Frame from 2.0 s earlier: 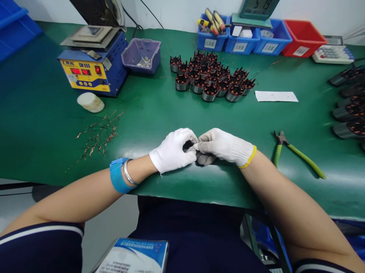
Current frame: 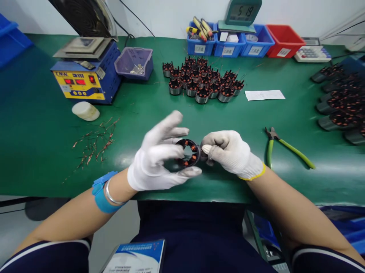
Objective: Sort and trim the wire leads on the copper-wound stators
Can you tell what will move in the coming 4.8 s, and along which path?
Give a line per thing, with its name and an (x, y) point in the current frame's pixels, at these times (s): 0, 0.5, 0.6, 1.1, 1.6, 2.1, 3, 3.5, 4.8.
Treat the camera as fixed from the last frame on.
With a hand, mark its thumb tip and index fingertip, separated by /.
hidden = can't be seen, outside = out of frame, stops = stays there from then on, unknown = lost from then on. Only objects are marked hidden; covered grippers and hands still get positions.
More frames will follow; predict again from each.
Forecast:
copper-wound stator: (187, 153) (184, 151) (184, 153) (185, 152) (183, 149) (173, 158) (178, 147) (175, 146) (175, 142)
green-handled wire cutters: (276, 142) (276, 142) (276, 142) (276, 142) (276, 142) (276, 142) (276, 142) (275, 142) (258, 136)
right hand: (199, 149)/(203, 158) (196, 150)/(199, 157) (194, 154)/(198, 160) (200, 151)/(204, 159) (195, 154)/(193, 143) (203, 139)/(204, 120) (189, 147)/(190, 148) (265, 151)/(290, 138) (256, 145)/(267, 126)

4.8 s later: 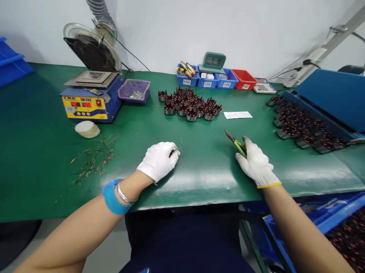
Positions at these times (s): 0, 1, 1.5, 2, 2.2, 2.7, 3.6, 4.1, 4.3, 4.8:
copper-wound stator: (172, 153) (172, 152) (164, 157) (198, 135) (251, 132) (274, 131) stops
copper-wound stator: (169, 108) (169, 108) (169, 108) (169, 108) (169, 108) (169, 108) (166, 117) (188, 150) (187, 149) (187, 147)
green-handled wire cutters: (237, 145) (193, 159) (199, 159) (210, 161) (210, 161) (225, 153) (254, 142) stops
left hand: (176, 151)/(175, 152) (176, 151)/(175, 152) (160, 127)/(161, 128) (159, 124)/(156, 125) (172, 133)/(165, 127) (182, 145)/(165, 131) (177, 119)/(149, 101) (184, 161)/(169, 115) (180, 158)/(180, 125) (188, 149)/(179, 124)
right hand: (238, 152)/(243, 137) (192, 172)/(189, 167) (199, 169)/(202, 154) (195, 142)/(198, 131) (239, 134)/(254, 124) (227, 166)/(225, 158) (177, 167)/(174, 146) (196, 163)/(199, 151) (195, 169)/(195, 159) (193, 148)/(189, 144)

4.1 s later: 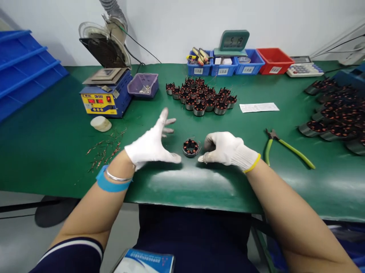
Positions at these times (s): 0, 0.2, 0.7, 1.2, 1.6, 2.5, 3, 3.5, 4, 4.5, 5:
copper-wound stator: (190, 148) (190, 146) (189, 145) (194, 141) (192, 142) (194, 149) (189, 147) (190, 151) stops
left hand: (183, 160)/(170, 109) (181, 156)/(184, 121) (188, 148)/(183, 118) (198, 156)/(188, 127) (200, 152)/(189, 118) (201, 157)/(186, 118) (195, 158)/(191, 120) (193, 162)/(191, 123) (196, 159)/(192, 126) (195, 159)/(193, 143) (188, 137)/(178, 137)
right hand: (197, 163)/(203, 149) (194, 170)/(197, 158) (194, 146)/(191, 142) (207, 146)/(211, 150) (204, 142)/(208, 148) (200, 140)/(200, 127) (209, 145)/(209, 129) (198, 157)/(198, 153) (197, 155)/(204, 159) (203, 157)/(208, 161) (202, 158)/(206, 163)

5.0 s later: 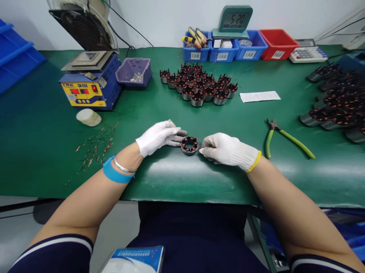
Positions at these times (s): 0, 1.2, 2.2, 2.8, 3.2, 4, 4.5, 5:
copper-wound stator: (189, 146) (189, 147) (190, 145) (189, 146) (188, 148) (194, 138) (194, 139) (189, 142)
left hand: (186, 130)/(175, 131) (196, 150)/(194, 143) (192, 148)/(194, 143) (191, 147)/(193, 145) (190, 156)/(195, 130) (196, 160)/(186, 151) (192, 138)/(196, 137) (184, 121)/(192, 140)
right hand: (202, 152)/(206, 156) (206, 139)/(209, 141) (203, 150)/(203, 152) (192, 147)/(196, 150) (195, 146)/(196, 150) (204, 139)/(206, 141) (202, 141)/(206, 143) (200, 145)/(204, 147)

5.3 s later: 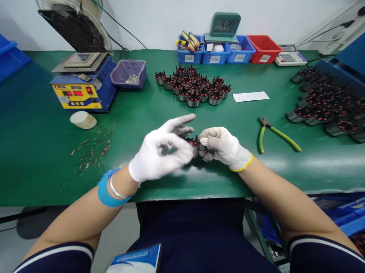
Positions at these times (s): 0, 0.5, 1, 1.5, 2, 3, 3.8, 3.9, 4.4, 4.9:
copper-wound stator: (192, 146) (188, 141) (183, 140) (179, 138) (171, 134) (174, 135) (166, 144) (166, 144) (255, 112) (286, 117)
green-handled wire cutters: (267, 130) (267, 130) (267, 130) (266, 129) (244, 134) (194, 148) (196, 153) (214, 151) (214, 151) (199, 147)
left hand: (192, 155)/(187, 150) (191, 145)/(191, 128) (196, 149)/(188, 130) (187, 144)/(184, 131) (175, 138)/(175, 138) (179, 135)/(178, 140) (154, 103)/(162, 114) (151, 101)/(160, 113) (164, 108)/(163, 115) (180, 123)/(169, 106)
right hand: (199, 143)/(202, 145) (198, 140)/(203, 144) (199, 141)/(194, 140) (247, 128)/(271, 116) (243, 143)/(249, 139) (192, 158)/(183, 147) (189, 160)/(192, 138) (173, 161)/(175, 129) (245, 114)/(258, 107) (203, 162)/(194, 137)

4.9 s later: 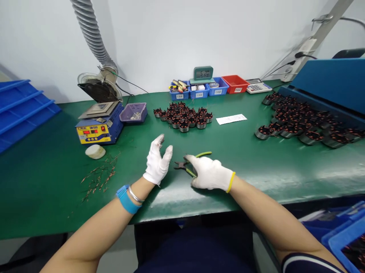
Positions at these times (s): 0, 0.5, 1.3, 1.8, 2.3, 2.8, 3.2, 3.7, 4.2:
copper-wound stator: (158, 113) (158, 113) (157, 117) (175, 162) (179, 168) (179, 168) (179, 167) (181, 171) (178, 170)
green-handled wire cutters: (190, 166) (222, 146) stops
left hand: (171, 147)/(163, 135) (179, 153)/(161, 140) (162, 119)/(155, 116) (181, 165)/(172, 154) (182, 175)/(176, 144) (184, 175)/(170, 144) (185, 174)/(173, 142) (185, 179)/(174, 140) (182, 179)/(177, 144)
right hand: (194, 179)/(186, 157) (215, 149)/(220, 139) (194, 164)/(192, 151) (191, 170)/(189, 148) (190, 174)/(188, 165) (187, 165)/(190, 168) (189, 158)/(186, 154) (184, 165)/(179, 152) (197, 163)/(195, 143)

